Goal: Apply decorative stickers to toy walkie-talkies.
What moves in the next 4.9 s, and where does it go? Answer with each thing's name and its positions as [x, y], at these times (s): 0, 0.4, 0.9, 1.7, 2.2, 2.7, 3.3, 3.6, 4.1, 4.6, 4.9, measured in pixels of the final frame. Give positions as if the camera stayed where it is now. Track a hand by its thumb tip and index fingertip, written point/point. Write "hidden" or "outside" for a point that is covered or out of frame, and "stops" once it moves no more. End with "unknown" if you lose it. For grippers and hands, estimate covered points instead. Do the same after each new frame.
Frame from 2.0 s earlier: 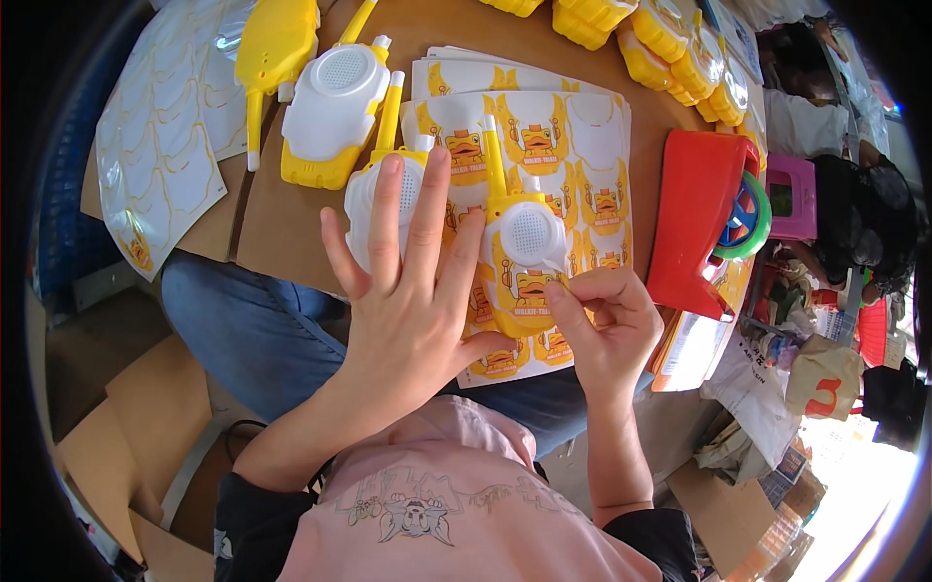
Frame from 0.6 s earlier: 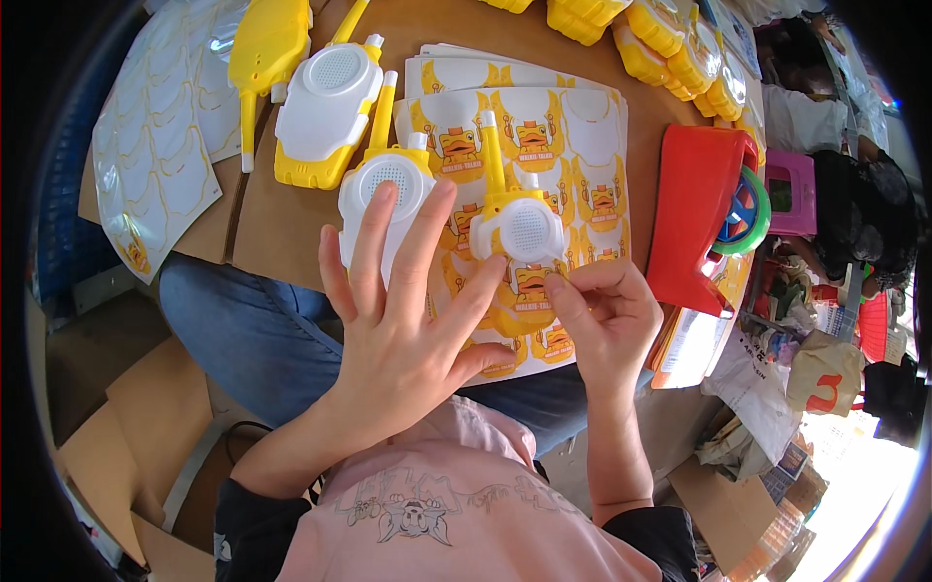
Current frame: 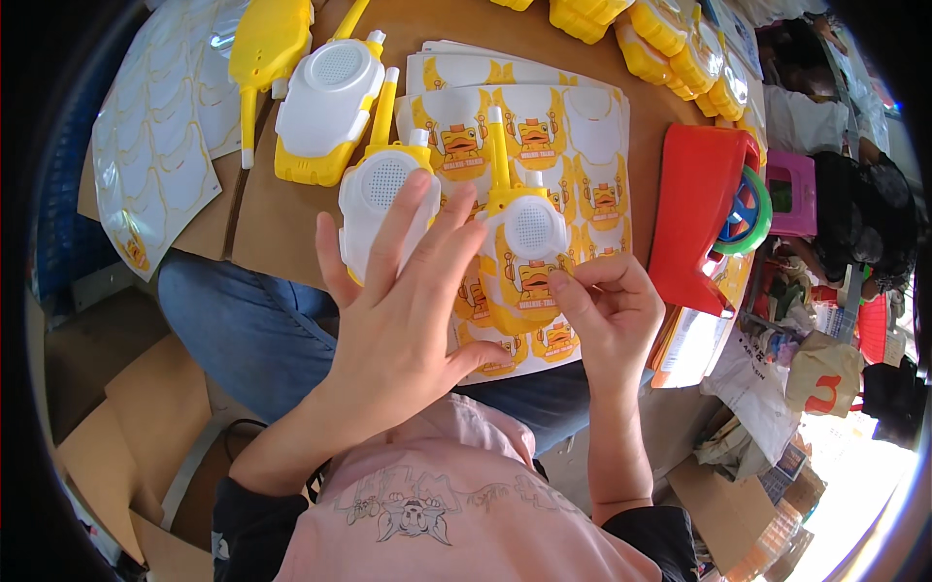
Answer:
left hand: [492, 349]/[470, 229] [491, 340]/[493, 236] unknown

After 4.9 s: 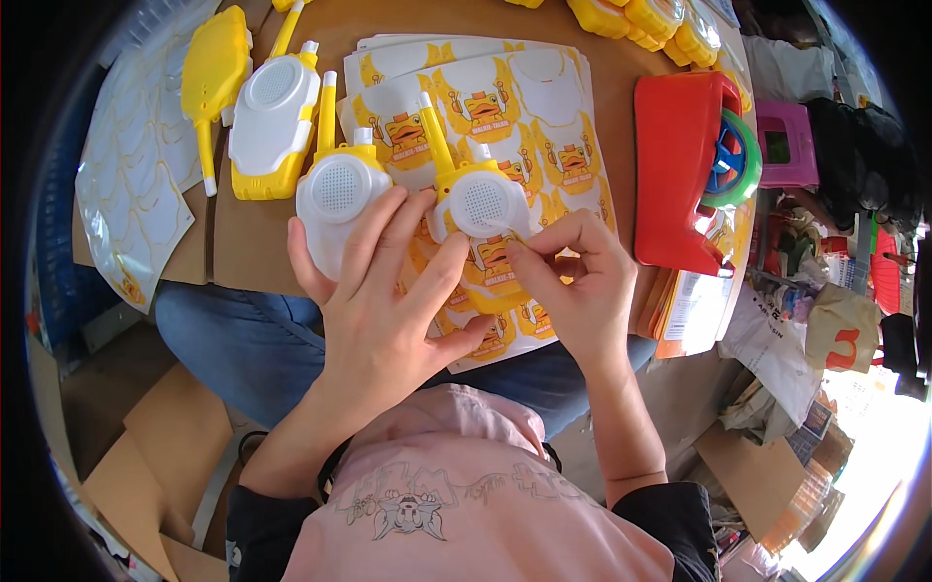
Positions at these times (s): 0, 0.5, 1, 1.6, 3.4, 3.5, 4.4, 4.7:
yellow and white toy walkie-talkie: [486, 234] [485, 232] [487, 231] [484, 228] [480, 212] [480, 211] [477, 204] [469, 202]
yellow duck sticker: [494, 260] [495, 264] [502, 260] [499, 258] [490, 241] [490, 239] [484, 231] [476, 232]
left hand: [470, 315]/[456, 242] [473, 319]/[482, 254] [479, 314]/[493, 248] [469, 311]/[492, 247] [479, 298]/[459, 229] [476, 295]/[458, 227] [425, 178]/[407, 174] [418, 171]/[410, 139]
right hand: [513, 251]/[532, 252] [514, 246]/[531, 249] [540, 246]/[543, 236] [516, 243]/[525, 199] [512, 258]/[522, 196] [512, 258]/[521, 196] [502, 250]/[527, 186] [472, 252]/[529, 167]

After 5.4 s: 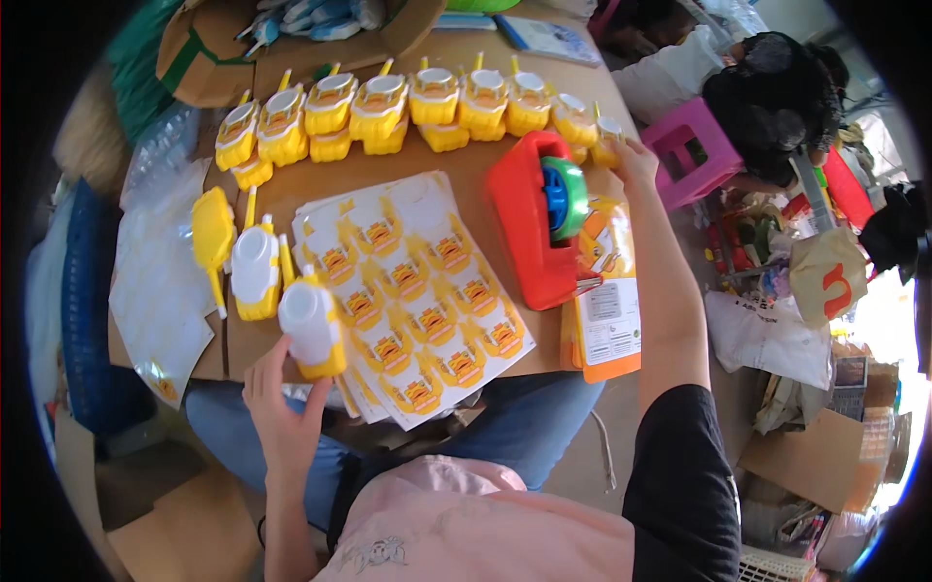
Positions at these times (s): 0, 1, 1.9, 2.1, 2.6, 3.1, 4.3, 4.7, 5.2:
yellow and white toy walkie-talkie: [609, 143] [576, 118] [576, 118] [576, 118] [576, 118] [576, 118] [576, 118] [576, 118] hidden
yellow and white toy walkie-talkie: [312, 326] [322, 341] [322, 341] [322, 341] [322, 341] [322, 341] [338, 325] [405, 334] [413, 338]
yellow duck sticker: [450, 250] [450, 250] [450, 250] [450, 250] [450, 250] [439, 254] [481, 301] [426, 333] [412, 356]
left hand: [320, 384]/[283, 342] [422, 239]/[436, 202] [420, 237]/[437, 196] [425, 261]/[435, 194] [436, 302]/[432, 189] [435, 301]/[431, 185] [345, 384]/[295, 287] [420, 400]/[348, 304] [422, 396]/[336, 301]
right hand: [605, 137]/[616, 138] [458, 226]/[456, 211] [453, 224]/[452, 211] [456, 236]/[454, 221] [461, 265]/[469, 219] [451, 247]/[460, 210] [505, 306]/[515, 287] [449, 336]/[457, 324] [428, 346]/[440, 345]

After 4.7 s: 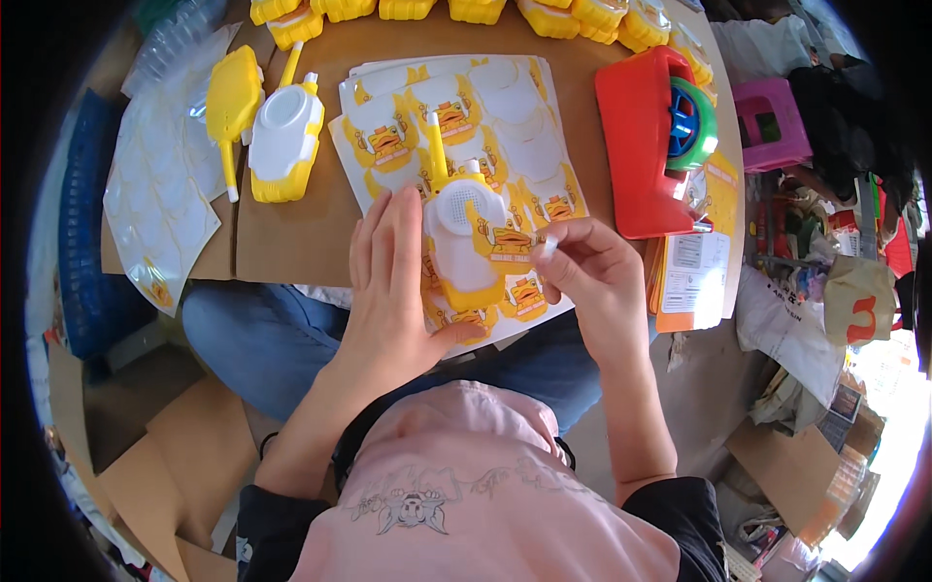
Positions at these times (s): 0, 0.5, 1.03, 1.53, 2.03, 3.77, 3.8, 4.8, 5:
yellow duck sticker: [508, 242] [482, 269] [481, 265] stops
left hand: [474, 321]/[413, 190] [478, 316]/[393, 186] unknown
right hand: [537, 251]/[543, 237] [502, 257]/[515, 259] [500, 255]/[509, 253] [501, 253]/[510, 254] [503, 254]/[513, 252] stops

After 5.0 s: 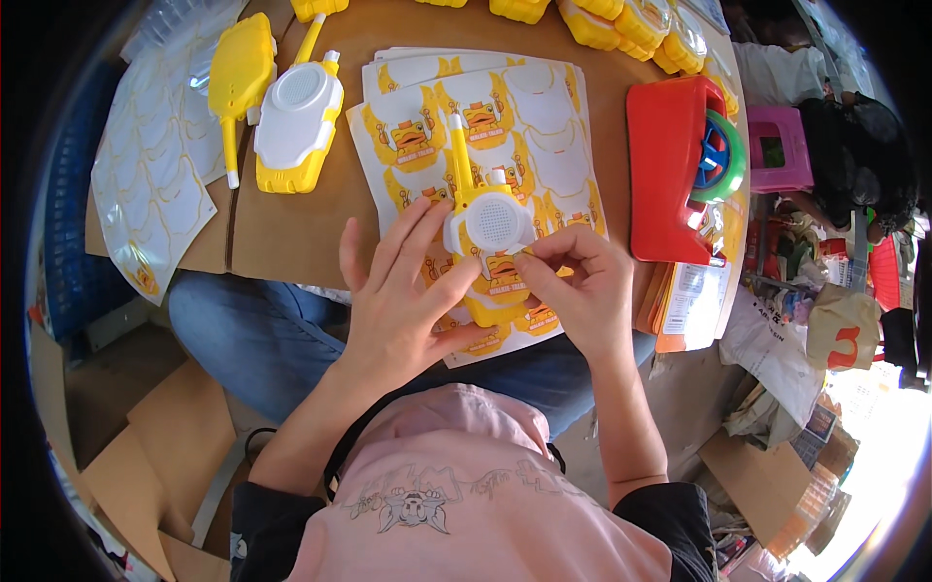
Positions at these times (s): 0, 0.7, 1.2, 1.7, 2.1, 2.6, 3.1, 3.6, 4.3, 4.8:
yellow duck sticker: [501, 274] [497, 276] [497, 276] [495, 276] [499, 274] [504, 272] [499, 273] [496, 272] [522, 278] [510, 267]
left hand: [478, 331]/[476, 265] [489, 332]/[466, 252] [489, 328]/[471, 254] [493, 325]/[470, 259] [492, 325]/[471, 255] [492, 325]/[474, 256] [492, 326]/[469, 253] [494, 326]/[467, 251] [491, 324]/[441, 226] [486, 321]/[432, 217]
right hand: [521, 261]/[528, 258] [515, 270]/[526, 265] [510, 270]/[532, 264] [511, 271]/[533, 267] [513, 266]/[534, 260] [523, 256]/[548, 251] [514, 272]/[540, 261] [516, 278]/[535, 265] [531, 257]/[549, 253] [525, 263]/[537, 249]

